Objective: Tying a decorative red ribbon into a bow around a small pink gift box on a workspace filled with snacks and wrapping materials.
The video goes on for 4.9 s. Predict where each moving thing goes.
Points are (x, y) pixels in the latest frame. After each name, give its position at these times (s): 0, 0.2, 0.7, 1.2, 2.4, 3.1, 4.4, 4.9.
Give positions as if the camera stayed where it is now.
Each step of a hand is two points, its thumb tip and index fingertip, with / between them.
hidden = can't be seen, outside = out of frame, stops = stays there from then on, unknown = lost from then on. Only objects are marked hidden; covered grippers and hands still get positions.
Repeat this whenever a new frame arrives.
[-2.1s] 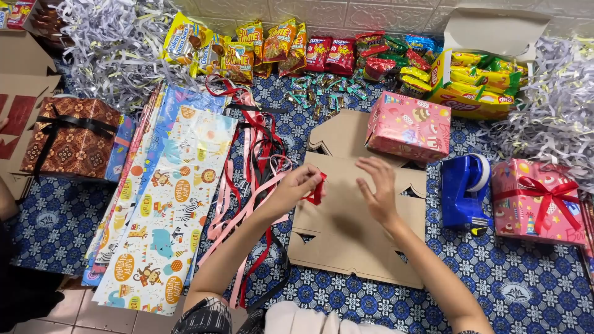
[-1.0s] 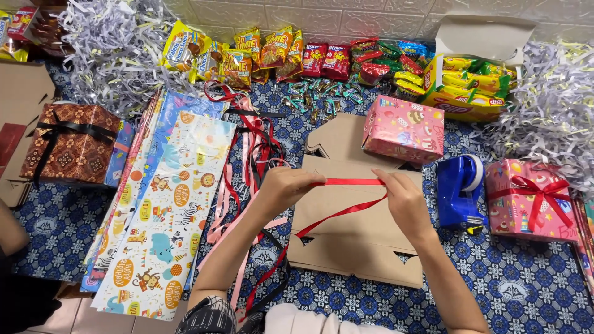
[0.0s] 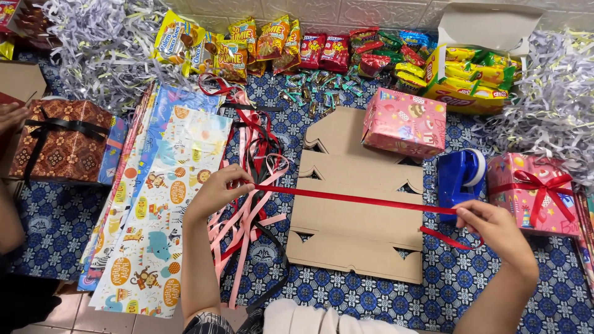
red satin ribbon: (357, 199) (352, 206) (361, 198) (365, 200) (374, 203) (372, 193) (327, 187) (325, 186)
pink birthday gift box: (405, 123) (405, 123) (405, 123) (405, 123) (405, 123) (405, 123) (365, 199) (359, 194)
left hand: (253, 186)/(253, 187) (253, 189)/(251, 190) (259, 183)/(258, 167) (339, 223)/(337, 195) (336, 216)/(336, 192) (328, 210)/(327, 187) stops
right hand: (460, 212)/(452, 214) (432, 219)/(435, 233) (426, 210)/(427, 213) (433, 222)/(427, 219) (382, 228)/(394, 205) (421, 174)/(440, 154) (389, 164)/(382, 160) (383, 163)/(375, 160)

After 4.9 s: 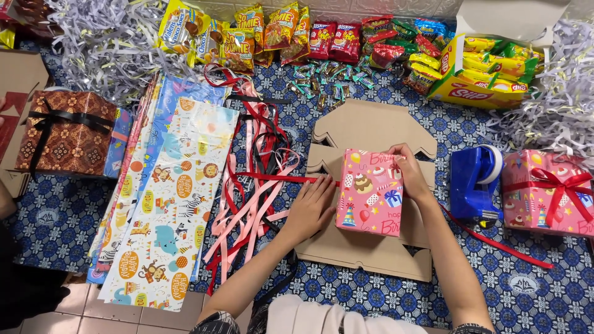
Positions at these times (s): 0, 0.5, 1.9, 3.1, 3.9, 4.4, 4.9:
red satin ribbon: (334, 183) (335, 183) (336, 185) (364, 177) (375, 186) (384, 186) (376, 187)
left hand: (336, 208)/(336, 183) (337, 208)/(337, 183) (326, 185)/(322, 182) (361, 180)/(365, 183) (366, 178)/(379, 180) (382, 182)/(389, 165) (345, 186)/(335, 154)
right hand: (395, 160)/(387, 156) (397, 177)/(401, 154) (414, 197)/(416, 195) (393, 197)/(388, 200) (426, 192)/(406, 187) (413, 178)/(421, 159) (383, 207)/(408, 175)

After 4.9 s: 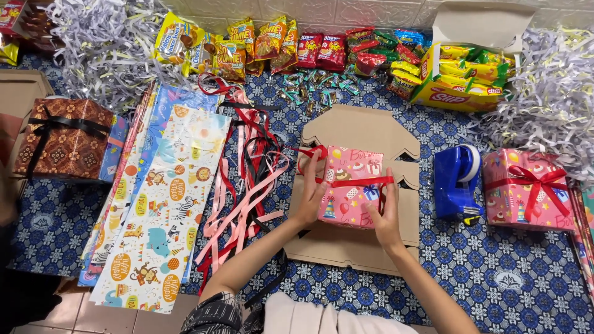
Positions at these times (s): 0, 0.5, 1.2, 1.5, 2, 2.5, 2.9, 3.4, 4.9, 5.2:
red satin ribbon: (356, 183) (364, 190) (382, 132) (386, 127) (385, 124) (396, 125) (399, 127) (390, 136) (374, 151) (367, 145)
left hand: (327, 182)/(318, 153) (328, 166)/(332, 151) (368, 140)/(381, 135) (366, 137)/(385, 128) (364, 132)/(380, 121) (375, 138)/(398, 124) (381, 138)/(401, 120) (386, 142)/(397, 113) (377, 158)/(371, 156) (367, 148)/(362, 130)
right hand: (364, 201)/(386, 171) (388, 183)/(384, 182) (390, 138)/(389, 140) (390, 134)/(386, 133) (383, 139)/(384, 124) (392, 138)/(391, 131) (397, 138)/(393, 133) (387, 143)/(380, 132) (376, 137)/(380, 128) (379, 152)/(386, 126)

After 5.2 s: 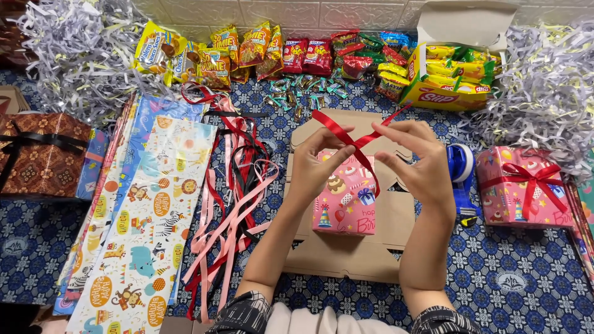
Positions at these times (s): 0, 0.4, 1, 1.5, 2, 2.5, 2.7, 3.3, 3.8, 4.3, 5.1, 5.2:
red satin ribbon: (357, 146) (359, 147) (358, 149) (348, 142) (355, 143) (360, 142) (360, 144) (351, 177) (346, 191) stops
left hand: (358, 149)/(352, 131) (360, 150)/(348, 123) (356, 148)/(348, 131) (346, 138)/(337, 123) (352, 141)/(348, 134) (342, 136)/(347, 133) (344, 134)/(348, 132) (295, 155)/(300, 151) (267, 178)/(272, 180) (272, 173)/(277, 176) (322, 200)/(316, 178) (324, 199)/(319, 179)
right hand: (371, 153)/(377, 125) (354, 153)/(355, 141) (358, 158)/(355, 163) (344, 159)/(348, 146) (357, 153)/(354, 149) (388, 134)/(389, 131) (392, 136)/(390, 133) (422, 176)/(422, 174) (423, 184)/(424, 182) (376, 193)/(383, 193) stops

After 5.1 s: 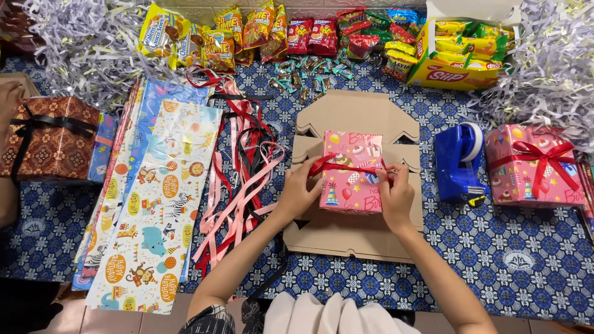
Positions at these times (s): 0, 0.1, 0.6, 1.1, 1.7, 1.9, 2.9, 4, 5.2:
left hand: (327, 181)/(322, 159) (330, 180)/(324, 160) (325, 179)/(319, 165) (322, 182)/(318, 176) (309, 170)/(313, 167) (307, 164)/(310, 164) (308, 174)/(317, 173) (343, 269)/(379, 265) (332, 183)/(322, 181)
right hand: (382, 171)/(389, 170) (382, 172)/(387, 170) (388, 173)/(386, 170) (386, 179)/(379, 167) (377, 173)/(386, 168) (378, 171)/(387, 171) (374, 182)/(360, 174) (383, 183)/(359, 169) (373, 187)/(360, 173)

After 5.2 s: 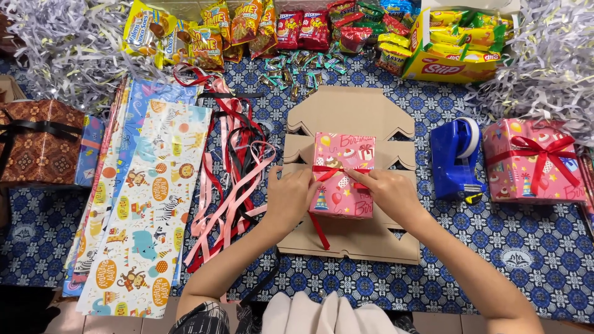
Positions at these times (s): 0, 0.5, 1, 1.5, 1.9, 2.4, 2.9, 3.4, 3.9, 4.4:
red satin ribbon: (336, 171) (336, 171) (336, 171) (345, 172) (345, 166) (350, 170) (348, 167) (351, 173) (349, 175) (347, 176)
left hand: (322, 184)/(312, 181) (321, 184)/(316, 179) (315, 188)/(308, 183) (346, 174)/(344, 174) (339, 164)/(342, 162) (349, 170)/(348, 169) (342, 174)/(343, 164) (342, 175)/(339, 163) stops
right hand: (365, 187)/(351, 173) (365, 185)/(351, 172) (364, 185)/(349, 173) (365, 185)/(351, 175) (365, 184)/(350, 171) (365, 184)/(353, 174) (365, 184)/(350, 170) (379, 194)/(374, 174) (374, 208)/(374, 198) (361, 204)/(364, 203)

